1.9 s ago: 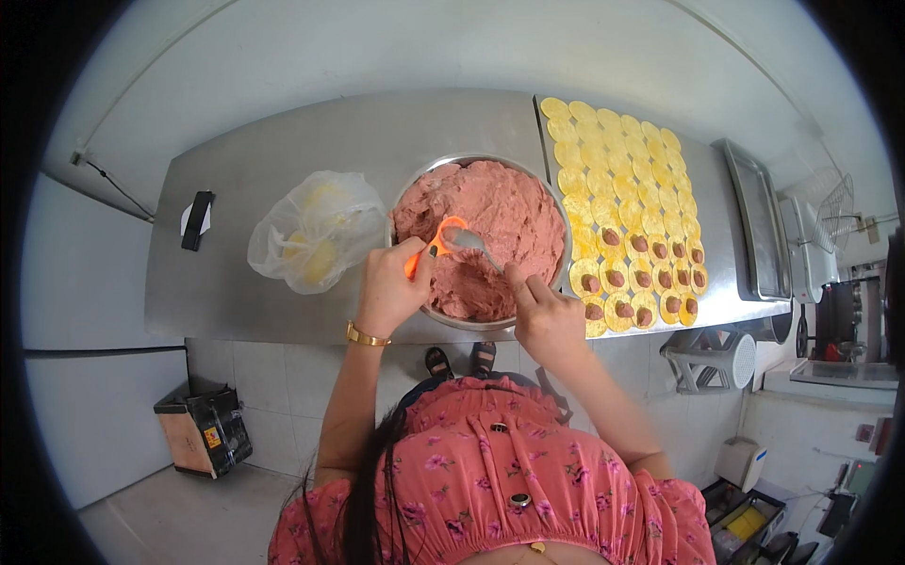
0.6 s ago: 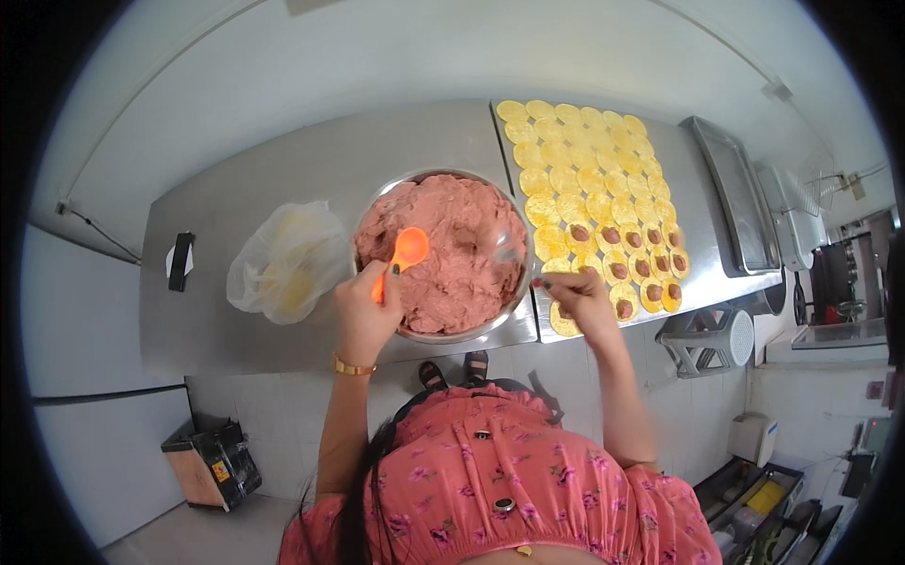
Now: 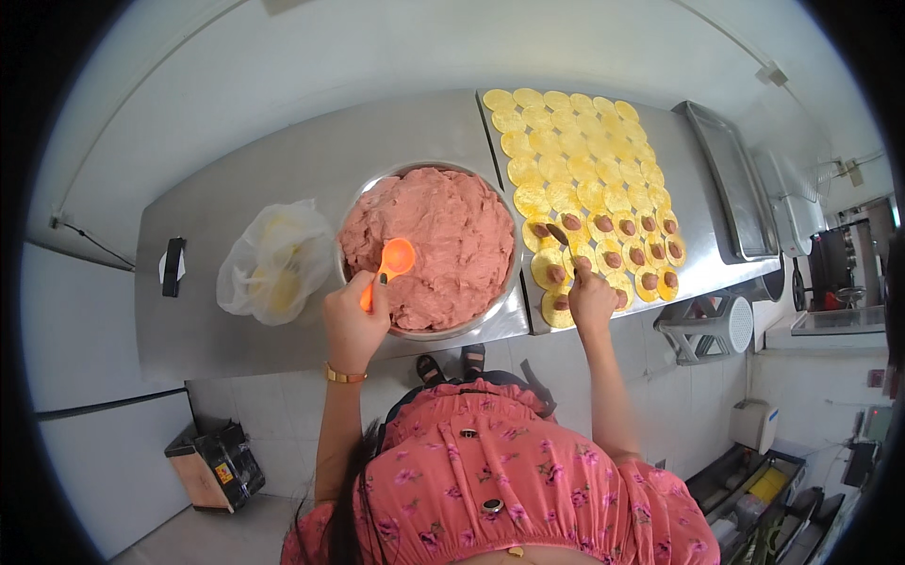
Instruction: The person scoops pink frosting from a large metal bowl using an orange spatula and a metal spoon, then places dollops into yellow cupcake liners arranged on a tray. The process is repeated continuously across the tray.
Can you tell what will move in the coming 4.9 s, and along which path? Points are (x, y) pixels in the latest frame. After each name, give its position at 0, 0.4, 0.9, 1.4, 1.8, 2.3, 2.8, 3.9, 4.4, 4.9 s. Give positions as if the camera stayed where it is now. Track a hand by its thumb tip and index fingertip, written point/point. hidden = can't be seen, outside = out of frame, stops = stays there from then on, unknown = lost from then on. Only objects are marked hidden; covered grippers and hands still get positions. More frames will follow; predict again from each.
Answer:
orange plastic measuring scoop: (389, 267) (372, 298) (312, 330) (321, 329) (313, 329) (323, 314) (318, 317) (326, 305) (303, 334) (270, 353)
metal spoon: (567, 250) (488, 205) (351, 278) (378, 318) (375, 326) (367, 312) (355, 312) (374, 310) (344, 329) (326, 331)
left hand: (379, 278)/(374, 290) (357, 307)/(353, 311) (302, 339)/(300, 350) (311, 334)/(314, 344) (304, 336)/(305, 342) (314, 321)/(318, 329) (310, 319)/(315, 335) (319, 312)/(322, 319) (294, 342)/(297, 359) (262, 360)/(265, 364)
right hand: (580, 276)/(583, 275) (518, 234)/(507, 221) (394, 303)/(376, 282) (416, 348)/(397, 327) (411, 370)/(387, 341) (408, 360)/(382, 329) (405, 354)/(375, 319) (419, 368)/(397, 328) (396, 378)/(367, 345) (368, 380)/(348, 352)

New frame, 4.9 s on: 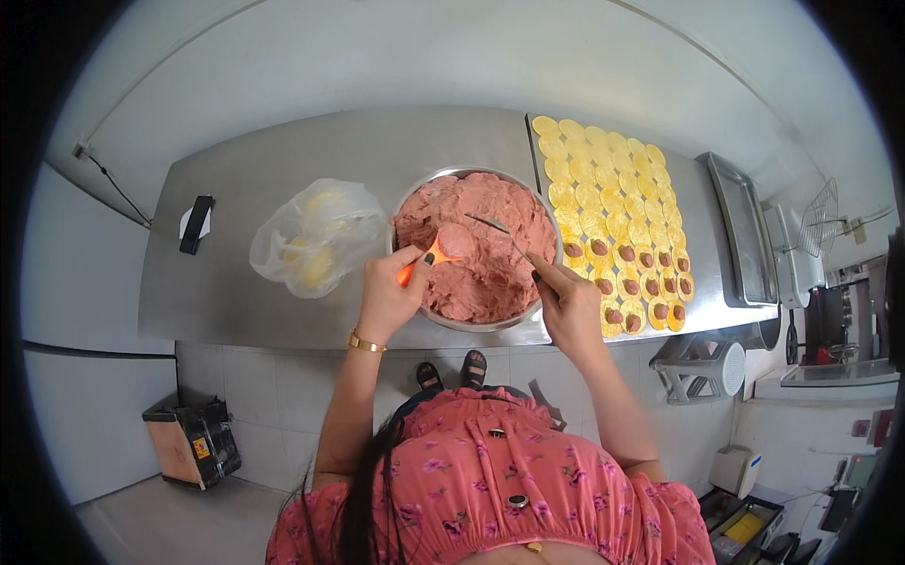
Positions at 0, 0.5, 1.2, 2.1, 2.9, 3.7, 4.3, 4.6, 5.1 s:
orange plastic measuring scoop: (436, 254) (422, 241) (437, 218) (629, 176) (666, 174) (657, 158) (630, 160) (564, 183) (464, 238)
metal spoon: (509, 237) (474, 235) (489, 234) (752, 204) (763, 221) (751, 204) (753, 188) (655, 138) (506, 185)
left hand: (425, 260)/(421, 268) (409, 249)/(405, 254) (428, 232)/(420, 239) (627, 181)/(620, 189) (668, 179)/(665, 182) (660, 162)/(656, 167) (632, 161)/(626, 166) (557, 184)/(549, 189) (454, 240)/(447, 247)
right hand: (539, 284)/(530, 257) (517, 285)/(498, 247) (516, 247)/(505, 251) (757, 225)/(752, 219) (764, 230)/(763, 230) (752, 212)/(753, 214) (754, 198)/(750, 192) (676, 159)/(666, 153) (541, 199)/(534, 190)

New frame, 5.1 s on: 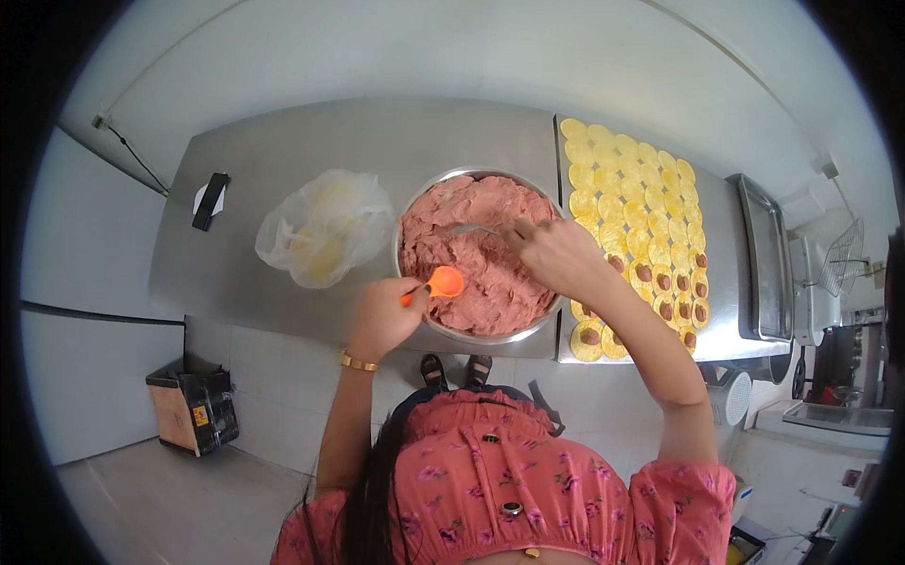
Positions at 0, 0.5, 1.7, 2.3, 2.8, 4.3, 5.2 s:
orange plastic measuring scoop: (436, 287) (435, 291) (462, 302) (444, 315) (468, 308) (427, 285) (445, 283)
metal spoon: (486, 230) (477, 291) (494, 304) (491, 304) (498, 299) (490, 285) (506, 274)
left hand: (422, 289)/(417, 294) (425, 292)/(424, 302) (454, 305)/(451, 310) (433, 318)/(434, 335) (457, 315)/(452, 320) (413, 291)/(410, 312) (435, 288)/(430, 291)
right hand: (526, 250)/(520, 237) (508, 341)/(499, 303) (524, 357)/(515, 319) (519, 352)/(511, 319) (524, 343)/(516, 315) (522, 327)/(511, 297) (529, 323)/(524, 296)

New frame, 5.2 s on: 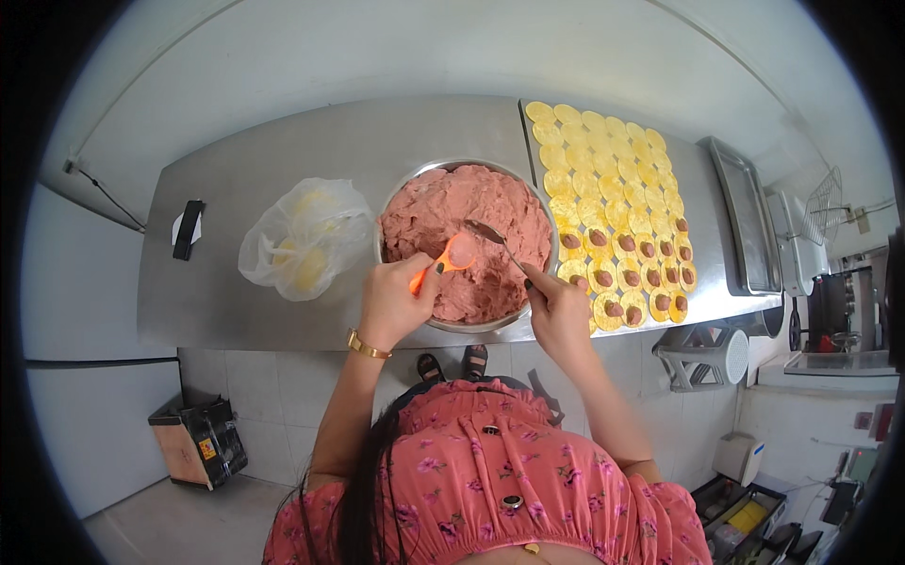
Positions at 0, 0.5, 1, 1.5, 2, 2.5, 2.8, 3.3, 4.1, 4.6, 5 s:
orange plastic measuring scoop: (445, 261) (450, 240) (456, 242) (459, 240) (478, 236) (556, 209) (624, 202) (654, 204) (618, 218) (477, 243) (404, 259)
metal spoon: (505, 247) (522, 245) (508, 246) (497, 246) (535, 251) (609, 250) (773, 209) (753, 218) (738, 212) (514, 207) (508, 206)
left hand: (436, 268)/(430, 272) (446, 245)/(437, 252) (449, 250)/(439, 258) (452, 251)/(442, 259) (472, 250)/(462, 258) (550, 219)/(542, 225) (621, 208)/(615, 217) (654, 210)/(648, 217) (615, 225)/(608, 233) (463, 250)/(452, 255) (396, 267)/(387, 276)
right hand: (533, 293)/(525, 267) (545, 306)/(543, 271) (533, 302)/(530, 269) (540, 290)/(536, 263) (568, 267)/(557, 267) (636, 267)/(624, 261) (773, 240)/(771, 230) (751, 229)/(752, 235) (737, 220)/(736, 222) (572, 210)/(552, 193) (553, 234)/(537, 210)

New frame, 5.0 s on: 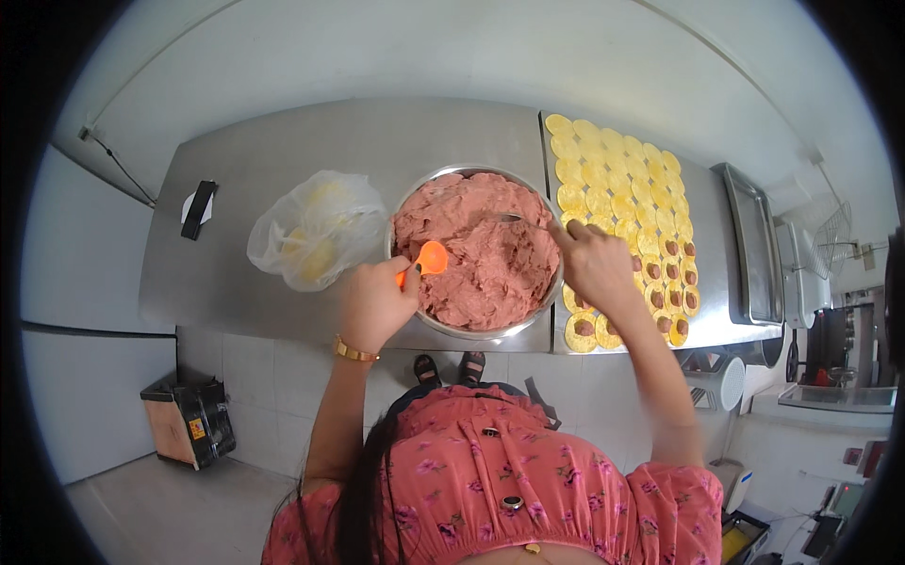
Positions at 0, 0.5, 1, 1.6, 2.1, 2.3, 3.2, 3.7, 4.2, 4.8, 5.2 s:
orange plastic measuring scoop: (423, 264) (446, 270) (437, 279) (438, 285) (443, 277) (446, 272) (482, 273) (447, 265) (443, 268) (466, 277) (481, 264)
metal spoon: (529, 222) (475, 277) (477, 279) (473, 293) (482, 278) (481, 278) (508, 264) (484, 266) (509, 256) (521, 283) (530, 264)
left hand: (415, 271)/(405, 279) (435, 272)/(432, 287) (428, 281)/(427, 297) (428, 289)/(427, 305) (433, 280)/(433, 296) (435, 274)/(435, 291) (472, 281)/(466, 280) (437, 269)/(433, 283) (431, 276)/(431, 292) (456, 287)/(449, 292) (474, 277)/(466, 284)
right hand: (569, 253)/(556, 228) (503, 329)/(501, 290) (506, 330)/(495, 293) (505, 344)/(495, 304) (511, 333)/(502, 293) (516, 334)/(503, 294) (540, 318)/(528, 284) (518, 330)/(508, 289) (537, 307)/(529, 279) (557, 338)/(548, 297) (569, 326)/(565, 287)

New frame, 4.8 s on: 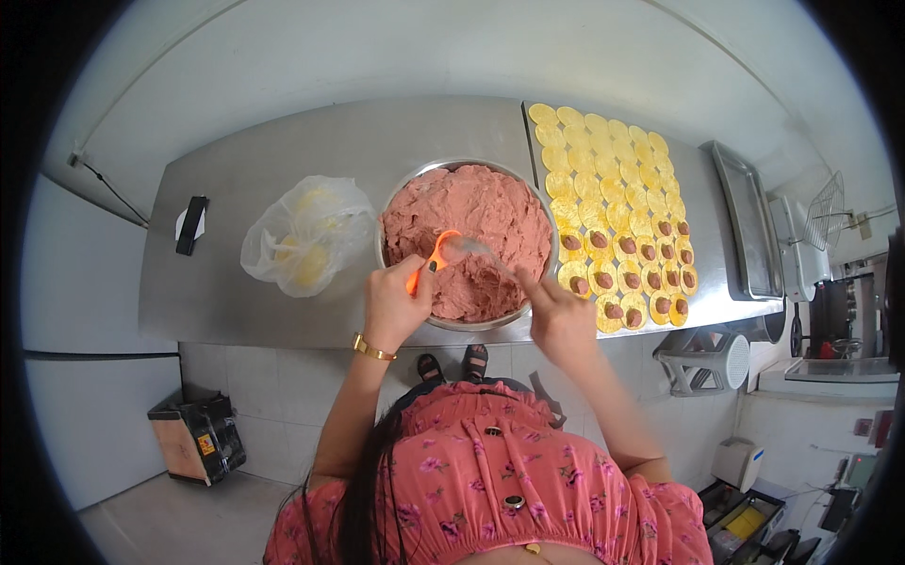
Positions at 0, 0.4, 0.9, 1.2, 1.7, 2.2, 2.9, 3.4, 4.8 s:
orange plastic measuring scoop: (438, 256) (452, 242) (493, 229) (513, 216) (634, 200) (630, 200) (496, 240) (485, 242) (479, 244)
metal spoon: (492, 257) (500, 238) (540, 244) (591, 219) (746, 203) (751, 210) (599, 176) (531, 239) (517, 243)
left hand: (429, 266)/(423, 271) (446, 255)/(438, 262) (484, 241)/(473, 250) (502, 223)/(494, 226) (630, 207)/(625, 214) (627, 206)/(621, 212) (488, 245)/(476, 254) (474, 245)/(463, 255) (468, 247)/(464, 265)
right hand: (535, 310)/(520, 268) (545, 296)/(537, 257) (569, 267)/(559, 248) (615, 242)/(601, 235) (746, 224)/(749, 219) (745, 223)/(743, 217) (621, 209)/(614, 193) (558, 285)/(558, 256) (546, 296)/(541, 256)

